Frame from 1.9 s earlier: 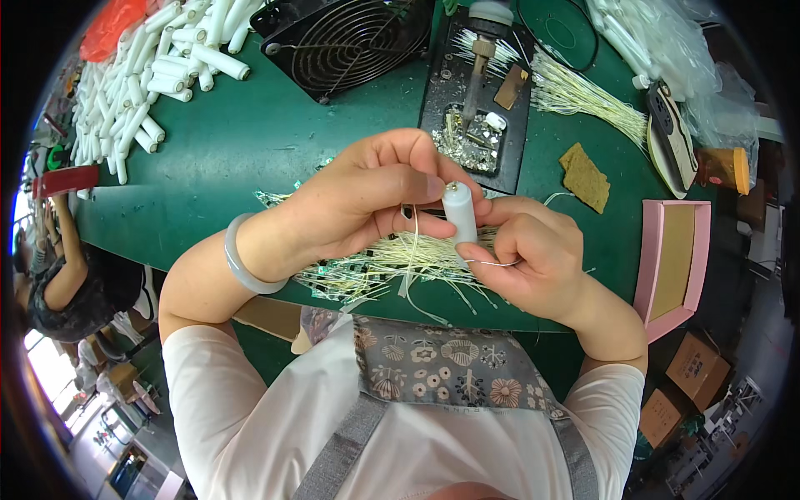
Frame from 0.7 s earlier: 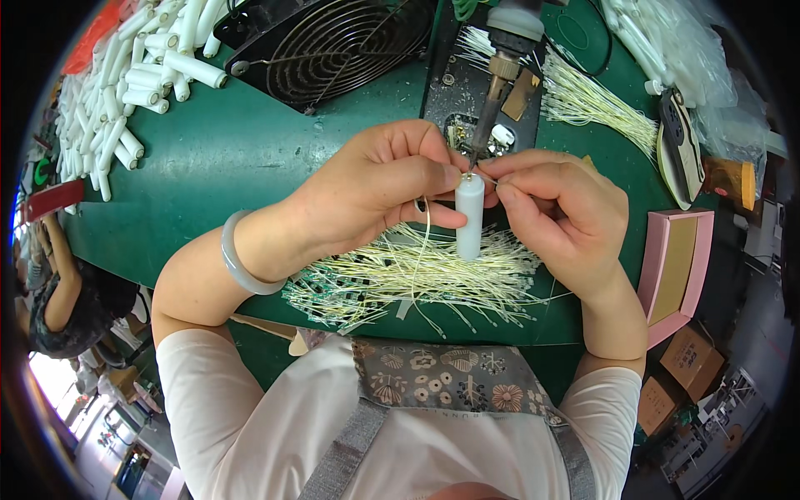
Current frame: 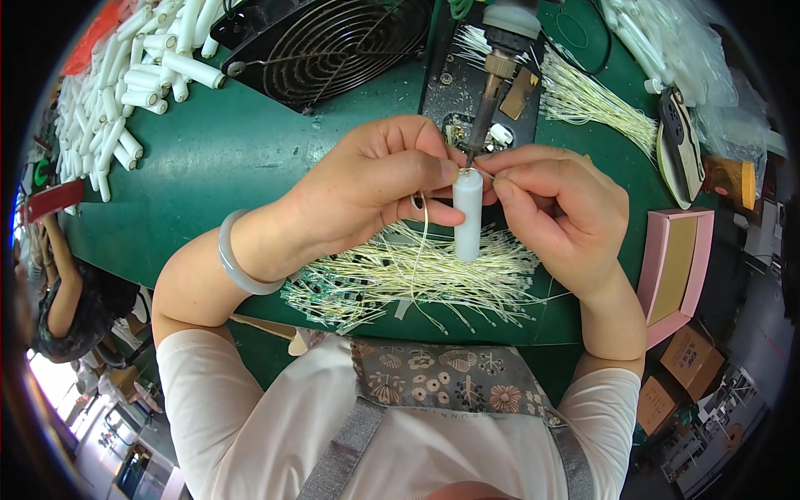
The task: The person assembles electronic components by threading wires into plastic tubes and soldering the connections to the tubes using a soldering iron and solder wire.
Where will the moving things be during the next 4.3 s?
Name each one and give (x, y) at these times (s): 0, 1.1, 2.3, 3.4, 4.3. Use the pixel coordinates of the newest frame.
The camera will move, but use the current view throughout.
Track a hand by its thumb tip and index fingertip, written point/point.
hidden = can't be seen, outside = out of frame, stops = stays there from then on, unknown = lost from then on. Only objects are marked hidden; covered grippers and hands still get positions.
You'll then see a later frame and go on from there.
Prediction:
white plastic tube: (468, 215) (465, 291) (460, 324) (467, 220) (470, 216)
thin solder wire: hidden (501, 313) (503, 322) (499, 185) (500, 179)
white wires with small circuit board: (424, 207) (407, 321) (404, 323) (422, 209) (424, 205)
left hand: (448, 164)/(442, 169) (428, 271)/(412, 273) (425, 274)/(425, 282) (442, 169)/(447, 170) (444, 162)/(435, 168)

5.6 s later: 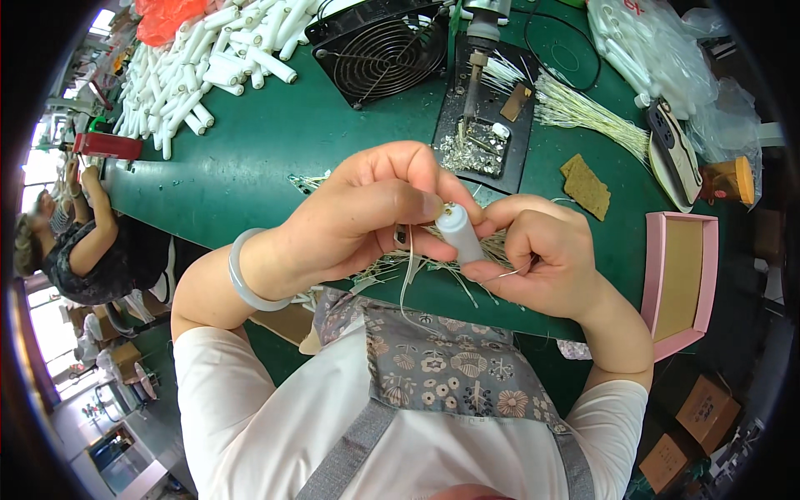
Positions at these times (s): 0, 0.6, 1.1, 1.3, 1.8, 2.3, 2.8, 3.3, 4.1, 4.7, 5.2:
white plastic tube: (461, 235) (460, 237) (461, 234) (457, 236) (200, 293) hidden hidden hidden hidden hidden hidden
white plastic tube: (271, 65) (271, 65) (271, 65) (271, 65) (271, 65) (277, 56) (502, 221) (494, 221) (573, 202) (508, 258) (501, 265)
thin solder wire: (502, 275) (501, 275) (503, 274) (500, 272) (493, 240) (511, 245) hidden hidden hidden (506, 290) (503, 287)
white wires with small circuit board: (410, 242) (410, 243) (410, 234) (405, 227) (190, 302) hidden hidden hidden hidden hidden hidden
white wires with small circuit board: hidden hidden hidden hidden hidden hidden hidden (390, 186) (397, 203) (452, 214) (454, 220)
left hand: (433, 196)/(427, 201) (432, 193)/(419, 204) (426, 184)/(429, 193) (383, 147)/(425, 159) (174, 260)/(168, 236) (261, 80)/(278, 57) (418, 192)/(424, 175) (391, 171)/(400, 164) (368, 200)/(395, 190) (441, 205)/(453, 212) (440, 209)/(449, 221)
right hand: (469, 268)/(532, 262) (468, 276)/(528, 266) (468, 270)/(529, 262) (465, 268)/(529, 261) (477, 251)/(532, 249) (496, 234)/(494, 226) (509, 248)/(492, 204) (484, 229)/(490, 205) (538, 213)/(543, 202) (492, 242)/(490, 225) (495, 240)/(485, 220)

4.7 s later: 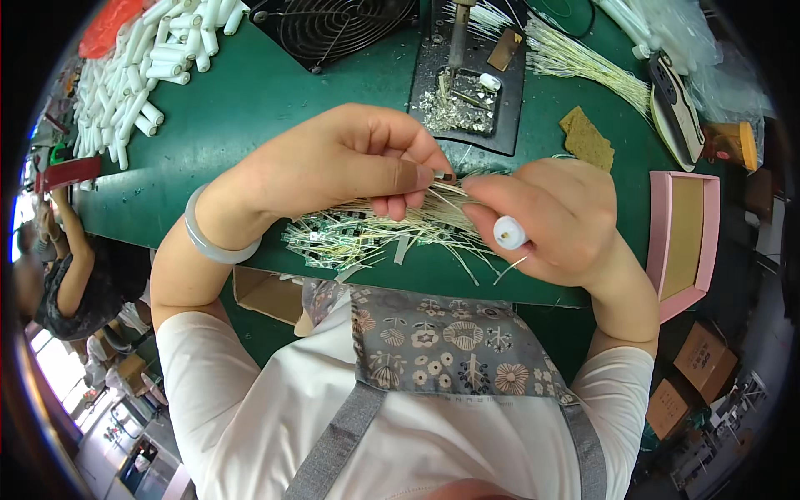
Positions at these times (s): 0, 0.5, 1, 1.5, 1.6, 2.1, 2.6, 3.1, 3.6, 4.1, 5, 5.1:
white plastic tube: (511, 232) (502, 240) (503, 225) (516, 187) (524, 190) (525, 181) (479, 192) (469, 191) (469, 186) (465, 185) (513, 197) (507, 185)
thin solder wire: (510, 269) (507, 265) (497, 262) hidden hidden hidden (511, 241) (501, 246) (499, 245) (499, 243) hidden hidden
white wires with small circuit board: (441, 185) (444, 190) (451, 189) (442, 194) (445, 193) (434, 189) (435, 191) (432, 200) (434, 191) (436, 199) (452, 193) (451, 194)
left hand: (428, 176)/(442, 181) (427, 179)/(438, 191) (441, 191)/(448, 182) (432, 194)/(435, 182) (432, 195)/(437, 182) (432, 185)/(435, 173) (439, 180)/(433, 174) (435, 187)/(428, 180) (435, 173)/(433, 170) (432, 193)/(429, 183) (432, 200)/(432, 190) (428, 199)/(428, 188)
right hand: (490, 212)/(488, 196) (493, 209)/(481, 190) (472, 215)/(479, 201) (472, 200)/(491, 183) (475, 210)/(490, 191) (493, 204)/(502, 177) (453, 230)/(497, 176) (451, 225)/(485, 205) (449, 215)/(492, 209) (450, 213)/(489, 205) (461, 210)/(488, 171) (459, 200)/(482, 153)

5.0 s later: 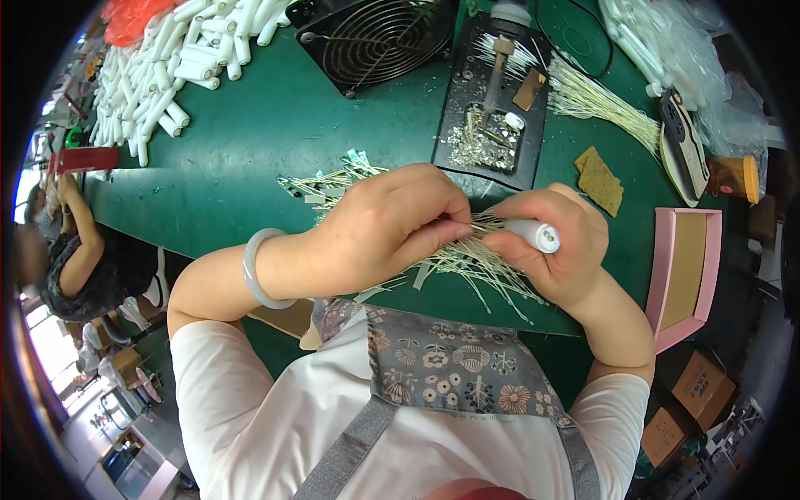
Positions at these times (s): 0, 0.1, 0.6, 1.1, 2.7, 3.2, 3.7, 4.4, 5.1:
white plastic tube: (531, 234) (526, 222) (536, 213) (519, 215) (480, 207) (477, 193) (478, 185) (479, 183) (471, 211)
thin solder wire: hidden hidden hidden hidden (511, 173) (508, 157) (507, 152) (507, 149) (501, 242)
white wires with small circuit board: (474, 226) (472, 227) (462, 224) (477, 225) (463, 187) (461, 176) (463, 169) (465, 166) (451, 196)
left hand: (454, 231)/(456, 222) (450, 230)/(451, 220) (444, 226)/(442, 214) (462, 222)/(458, 210) (465, 159)/(457, 162) (459, 144)/(453, 148) (463, 138)/(450, 141) (464, 134)/(450, 138) (449, 170)/(431, 174)
right hand: (480, 242)/(509, 208) (477, 232)/(504, 189) (512, 236)/(519, 196) (483, 237)/(502, 204) (527, 184)/(523, 178) (518, 162)/(527, 158) (515, 157)/(524, 156) (516, 152)/(520, 151) (472, 237)/(524, 228)

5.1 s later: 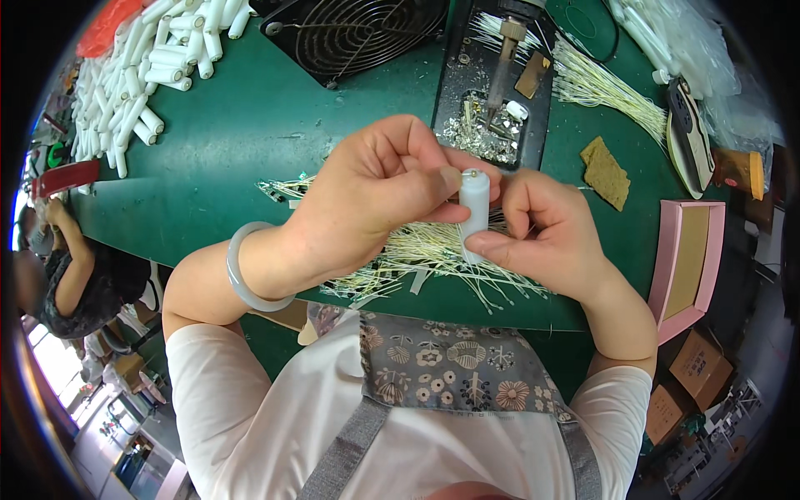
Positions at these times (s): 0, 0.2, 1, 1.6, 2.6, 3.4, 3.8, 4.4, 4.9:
white plastic tube: (474, 215) (475, 219) (473, 233) (470, 247) (482, 222) (486, 189) (484, 183) stops
thin solder wire: (505, 245) (506, 259) (519, 271) (512, 285) (513, 252) (513, 156) (514, 148) stops
white wires with small circuit board: (452, 201) (453, 205) (455, 208) (450, 236) (457, 210) (455, 178) (453, 170) stops
left hand: (450, 171)/(430, 177) (451, 175)/(434, 180) (453, 217)/(469, 193) (468, 221)/(472, 216) (463, 185)/(450, 181) (468, 142)/(452, 146) (466, 136)/(464, 136) stops
right hand: (475, 240)/(530, 230) (473, 246)/(522, 239) (477, 254)/(516, 258) (477, 274)/(519, 264) (495, 246)/(526, 232) (521, 162)/(529, 154) (524, 152)/(531, 147) stops

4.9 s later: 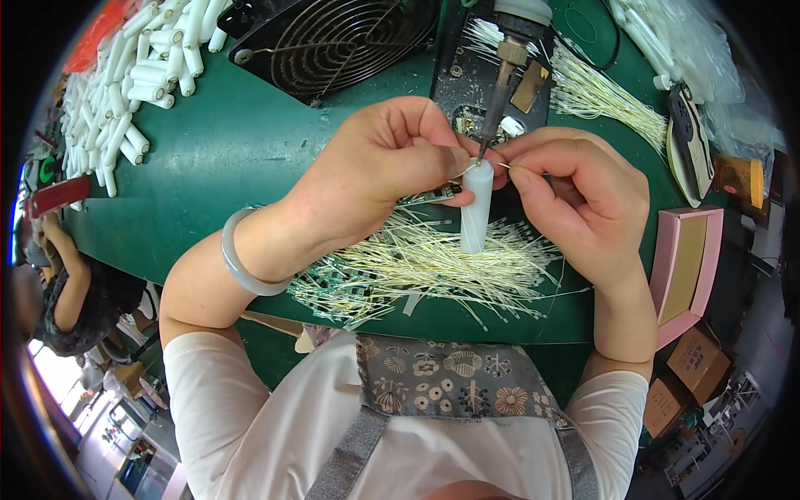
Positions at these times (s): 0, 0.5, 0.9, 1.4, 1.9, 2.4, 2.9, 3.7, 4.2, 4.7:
white plastic tube: (475, 206) (474, 207) (469, 235) (469, 271) (473, 285) (196, 404) hidden hidden hidden hidden
white plastic tube: (159, 100) (159, 100) (159, 100) (159, 100) (159, 100) (159, 100) (156, 101) (538, 272) (505, 259) (487, 260)
thin solder wire: (508, 166) (507, 165) (554, 240) (517, 309) (521, 323) (552, 316) (536, 322) hidden hidden (490, 289)
white wires with small circuit board: (441, 194) (440, 194) (442, 227) (437, 281) (438, 298) (179, 421) hidden hidden hidden hidden
white wires with small circuit board: hidden hidden hidden hidden hidden hidden hidden hidden (270, 220) (252, 187)
left hand: (457, 157)/(455, 157) (457, 157)/(440, 162) (450, 192)/(436, 197) (437, 247)/(418, 251) (448, 257)/(420, 266) (147, 437)/(147, 430) (148, 115)/(153, 87) (359, 247)/(359, 186) (265, 240)/(263, 209) (233, 209)/(225, 206)
right hand: (518, 169)/(523, 165) (518, 171)/(525, 167) (503, 247)/(555, 237) (466, 302)/(525, 302) (470, 311)/(528, 316) (505, 306)/(570, 299) (490, 312)/(546, 293) (581, 302)/(538, 227) (468, 274)/(470, 237) (460, 272)/(463, 236)

